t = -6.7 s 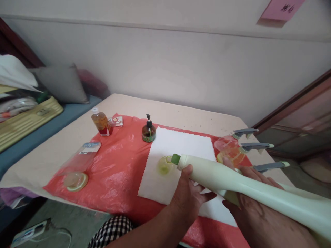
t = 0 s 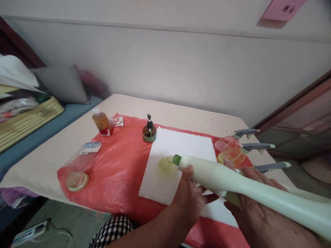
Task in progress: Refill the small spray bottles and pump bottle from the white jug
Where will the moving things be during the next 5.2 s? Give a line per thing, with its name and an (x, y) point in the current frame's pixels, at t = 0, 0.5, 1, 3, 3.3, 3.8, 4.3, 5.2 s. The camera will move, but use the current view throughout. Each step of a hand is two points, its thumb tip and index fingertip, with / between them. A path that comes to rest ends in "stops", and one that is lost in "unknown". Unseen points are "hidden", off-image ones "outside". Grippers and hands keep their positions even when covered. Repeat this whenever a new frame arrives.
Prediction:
white detergent jug with green spout: (253, 194) (256, 195) (254, 195) (273, 147) (199, 140) (188, 143) (195, 142) (195, 142)
translucent yellow spray bottle: (166, 167) (166, 167) (166, 167) (166, 167) (166, 167) (166, 167) (168, 167) (186, 179)
left hand: (190, 165)/(204, 164) (192, 166)/(204, 164) (192, 166)/(205, 165) (146, 136)/(155, 139) (144, 135)/(152, 139) (150, 139)/(155, 142) (169, 179)/(165, 152) (183, 190)/(183, 168)

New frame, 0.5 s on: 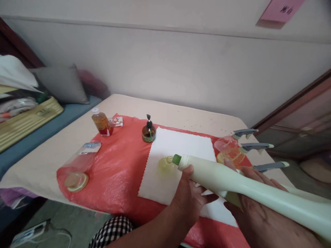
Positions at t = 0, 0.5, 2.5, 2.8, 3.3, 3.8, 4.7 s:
white detergent jug with green spout: (253, 194) (252, 194) (270, 146) (198, 140) (188, 143) (195, 142) (195, 142)
translucent yellow spray bottle: (165, 167) (165, 167) (165, 167) (165, 167) (165, 167) (167, 167) (185, 179)
left hand: (192, 166)/(203, 164) (191, 166)/(205, 165) (145, 136)/(154, 139) (143, 135)/(151, 139) (150, 139)/(155, 142) (169, 179)/(164, 152) (183, 190)/(183, 168)
right hand: (244, 199)/(235, 167) (239, 198)/(233, 169) (233, 166)/(246, 148) (191, 146)/(203, 138) (190, 163)/(193, 157) (211, 173)/(209, 174) (253, 171)/(252, 169)

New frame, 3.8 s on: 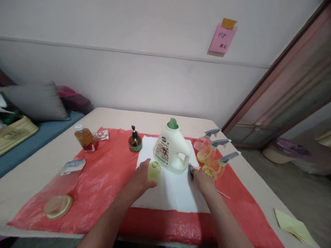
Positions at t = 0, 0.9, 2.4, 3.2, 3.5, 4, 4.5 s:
translucent yellow spray bottle: (154, 172) (169, 179) (175, 179) (173, 179) (174, 179) (179, 178) (184, 177)
grey trigger spray head with tube: (192, 172) (242, 155) (189, 159) (182, 158) (183, 158) (198, 156) (219, 151)
left hand: (155, 183)/(150, 159) (168, 190)/(166, 170) (174, 192)/(172, 165) (169, 189)/(170, 163) (172, 191)/(172, 164) (183, 186)/(177, 162) (177, 171)/(182, 175)
right hand: (192, 171)/(192, 172) (209, 160)/(209, 160) (190, 169)/(190, 159) (182, 170)/(180, 162) (184, 171)/(183, 162) (189, 161)/(180, 160) (206, 160)/(197, 156)

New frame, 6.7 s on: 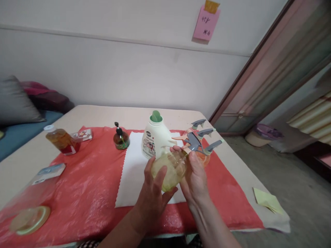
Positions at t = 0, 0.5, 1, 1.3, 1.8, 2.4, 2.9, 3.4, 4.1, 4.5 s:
translucent yellow spray bottle: (169, 169) (175, 169) (232, 168) (214, 158) (217, 157) stops
grey trigger spray head with tube: (193, 142) (205, 141) (266, 150) (229, 147) stops
round dark green pump bottle: (122, 141) (122, 141) (122, 141) (122, 141) (122, 141) (121, 139) (139, 163) (143, 168) stops
black pump head with tube: (118, 129) (118, 129) (118, 129) (118, 129) (118, 129) (118, 129) (134, 149) (140, 155) (115, 144) (137, 155)
left hand: (171, 184)/(166, 167) (182, 199)/(157, 158) (160, 174)/(154, 158) (162, 175)/(160, 162) (149, 165)/(150, 157) (128, 139)/(114, 133) (142, 166)/(133, 152) (142, 162)/(140, 154) (119, 144)/(118, 143) (129, 144)/(125, 139)
right hand: (192, 150)/(182, 148) (202, 149)/(192, 148) (248, 152)/(249, 153) (220, 150)/(222, 150) (230, 148)/(237, 144) (193, 148)/(192, 145) (193, 147)/(190, 144) (154, 170)/(149, 159) (141, 176)/(144, 159) (159, 156)/(161, 152)

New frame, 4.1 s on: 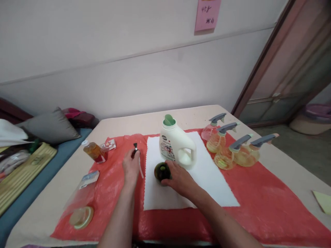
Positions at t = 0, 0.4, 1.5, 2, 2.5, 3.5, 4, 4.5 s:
white detergent jug with green spout: (176, 144) (176, 144) (223, 162) (237, 172) (233, 172) (228, 171) (227, 171) (231, 171)
black pump head with tube: (134, 151) (156, 160) stops
left hand: (138, 150)/(137, 150) (147, 149)/(143, 145) (199, 176)/(194, 161) (177, 165)/(190, 165) (177, 164)/(188, 165) (175, 164)/(188, 162) stops
right hand: (163, 180)/(164, 163) (178, 158)/(179, 154) unknown

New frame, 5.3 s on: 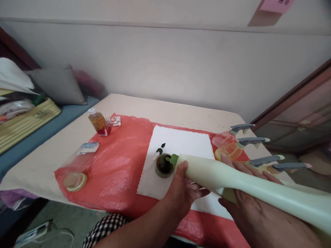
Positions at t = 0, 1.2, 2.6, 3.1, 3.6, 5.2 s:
right hand: (240, 195)/(229, 161) (225, 196)/(208, 172) (224, 196)/(212, 171) unknown

